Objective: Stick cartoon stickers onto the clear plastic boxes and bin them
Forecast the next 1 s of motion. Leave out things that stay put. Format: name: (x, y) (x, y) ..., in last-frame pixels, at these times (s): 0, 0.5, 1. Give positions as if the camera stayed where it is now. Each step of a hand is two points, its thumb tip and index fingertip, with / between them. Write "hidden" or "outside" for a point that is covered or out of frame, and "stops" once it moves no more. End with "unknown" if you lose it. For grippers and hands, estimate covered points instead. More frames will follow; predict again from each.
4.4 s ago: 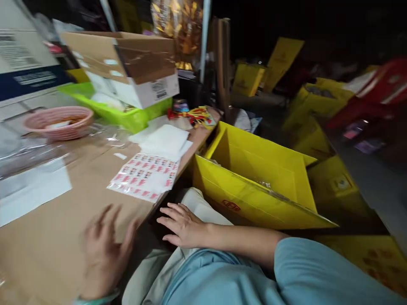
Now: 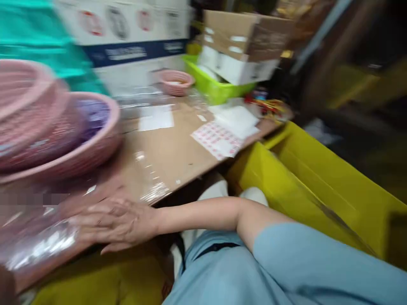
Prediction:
right hand: (103, 244)/(81, 236) (299, 166)/(302, 169) (279, 195)/(279, 195)

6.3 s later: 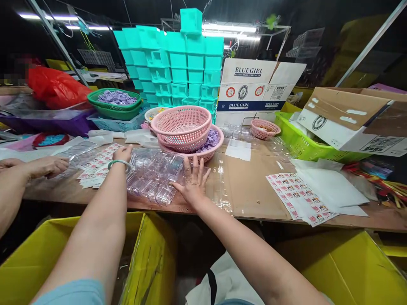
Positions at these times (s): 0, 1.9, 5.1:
right hand: (171, 182)/(185, 157) outside unknown

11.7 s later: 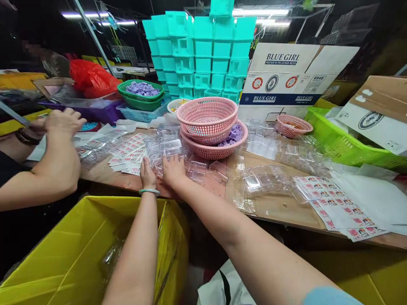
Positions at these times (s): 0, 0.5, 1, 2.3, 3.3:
stack of clear plastic boxes: (267, 180) (267, 180) (277, 177) (193, 161) (180, 168)
left hand: (145, 158)/(146, 154) (174, 165)/(159, 157) (271, 193)/(262, 162) (184, 175)/(170, 147) (230, 275)/(218, 275)
right hand: (156, 175)/(165, 157) (214, 176)/(225, 162) (292, 199)/(306, 169) (201, 174)/(206, 149) (236, 207)/(232, 204)

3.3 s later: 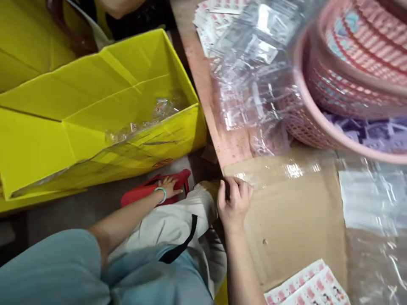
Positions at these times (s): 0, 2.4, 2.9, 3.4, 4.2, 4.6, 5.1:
small clear plastic box: hidden hidden hidden hidden (248, 249) (299, 222) (306, 220)
small clear plastic box: hidden (192, 144) (197, 150) (169, 167) (215, 227) (244, 195) (264, 214)
right hand: (224, 183)/(225, 177) (197, 135)/(188, 157) (205, 147)/(191, 154) (171, 168)/(174, 158) (230, 246)/(238, 235) (298, 237)/(302, 224) (264, 230)/(280, 219)

